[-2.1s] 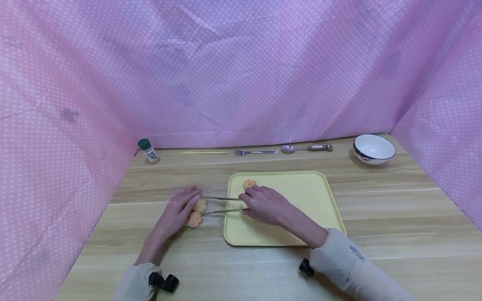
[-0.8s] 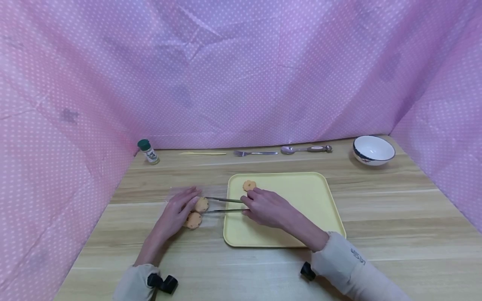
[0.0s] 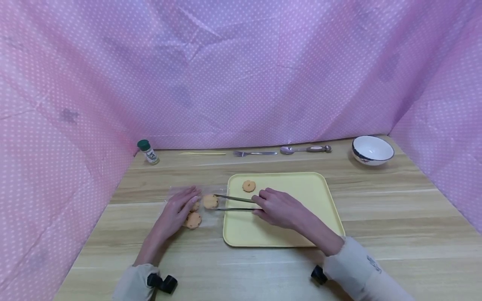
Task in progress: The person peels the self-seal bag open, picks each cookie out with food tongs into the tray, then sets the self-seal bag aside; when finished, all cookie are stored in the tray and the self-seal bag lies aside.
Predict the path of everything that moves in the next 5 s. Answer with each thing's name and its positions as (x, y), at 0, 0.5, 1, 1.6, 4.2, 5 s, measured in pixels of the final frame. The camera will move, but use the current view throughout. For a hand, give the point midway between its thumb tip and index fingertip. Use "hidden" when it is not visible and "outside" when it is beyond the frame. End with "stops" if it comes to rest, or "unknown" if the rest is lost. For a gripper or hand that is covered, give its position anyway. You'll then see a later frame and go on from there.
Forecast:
metal food tongs: (247, 205) (257, 204) (269, 202) (286, 201) (288, 200) (265, 204)
round cookie with few chocolate chips: (210, 201) (219, 199) (232, 196) (251, 191) (267, 186) (267, 186)
right hand: (254, 210) (264, 209) (277, 208) (295, 208) (298, 206) (274, 209)

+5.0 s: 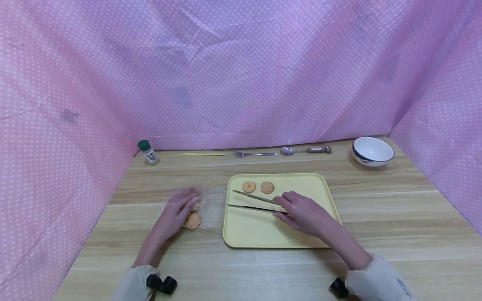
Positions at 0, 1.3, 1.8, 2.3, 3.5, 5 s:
metal food tongs: (265, 205) (242, 212) (245, 210) (240, 210) (231, 214) (229, 215)
right hand: (274, 210) (251, 217) (253, 214) (248, 214) (239, 218) (236, 218)

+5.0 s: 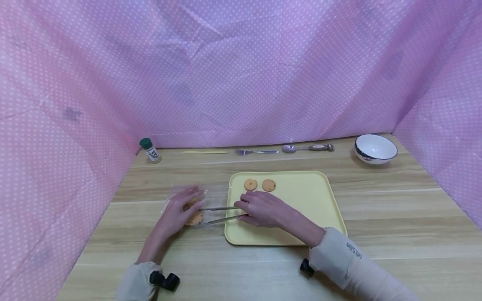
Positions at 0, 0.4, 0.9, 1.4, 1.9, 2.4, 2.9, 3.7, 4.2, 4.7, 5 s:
metal food tongs: (230, 212) (231, 213) (232, 211) (233, 210) (235, 209) (240, 207) (248, 205) (273, 199) (291, 195) (307, 194) (313, 194)
darker round chocolate chip cookie: (196, 218) (196, 218) (197, 215) (198, 213) (200, 211) (204, 208) (212, 204) (237, 195) (255, 189) (272, 184) (277, 184)
right hand: (237, 216) (237, 217) (239, 216) (240, 216) (242, 214) (249, 212) (256, 210) (279, 203) (298, 200) (313, 198) (321, 200)

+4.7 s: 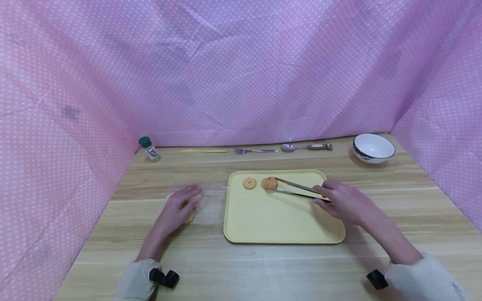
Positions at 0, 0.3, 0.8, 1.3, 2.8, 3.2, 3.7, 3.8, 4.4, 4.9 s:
metal food tongs: (306, 192) (312, 192) (318, 192) (319, 192) (300, 191) (284, 194) (268, 198) (265, 199) (247, 202) (251, 200)
darker round chocolate chip cookie: (271, 183) (276, 183) (283, 182) stops
right hand: (311, 197) (319, 198) (327, 198) (327, 198) (307, 197) (290, 200) (275, 202) (272, 203) (255, 207) (257, 206)

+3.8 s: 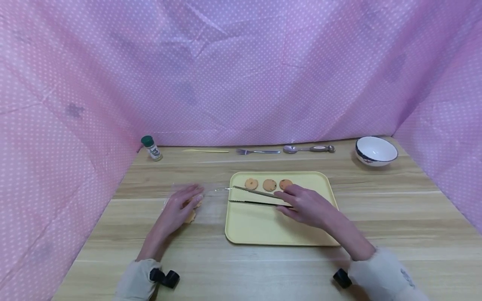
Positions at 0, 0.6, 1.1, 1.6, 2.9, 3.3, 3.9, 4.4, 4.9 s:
metal food tongs: (267, 200) (250, 203) (253, 200) (246, 204) (230, 202) (228, 202) (228, 202) (230, 202) (236, 203)
right hand: (275, 204) (257, 208) (260, 206) (251, 208) (233, 207) (231, 206) (231, 206) (234, 207) (241, 208)

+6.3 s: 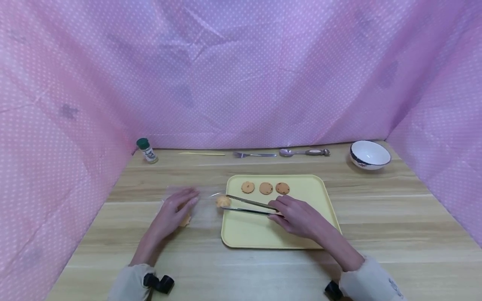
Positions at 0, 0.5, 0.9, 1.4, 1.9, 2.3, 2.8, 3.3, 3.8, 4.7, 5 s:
metal food tongs: (261, 209) (281, 208) (299, 207) (317, 208) (329, 208) (335, 208) (338, 207) (339, 208) (338, 208) (307, 210) (290, 210)
flower-shaped butter cookie: (223, 201) (244, 196) (263, 192) (282, 191) (294, 190) (300, 189) stops
right hand: (268, 213) (289, 213) (307, 213) (324, 215) (337, 215) (344, 215) (346, 214) (346, 215) (346, 216) (316, 217) (300, 215)

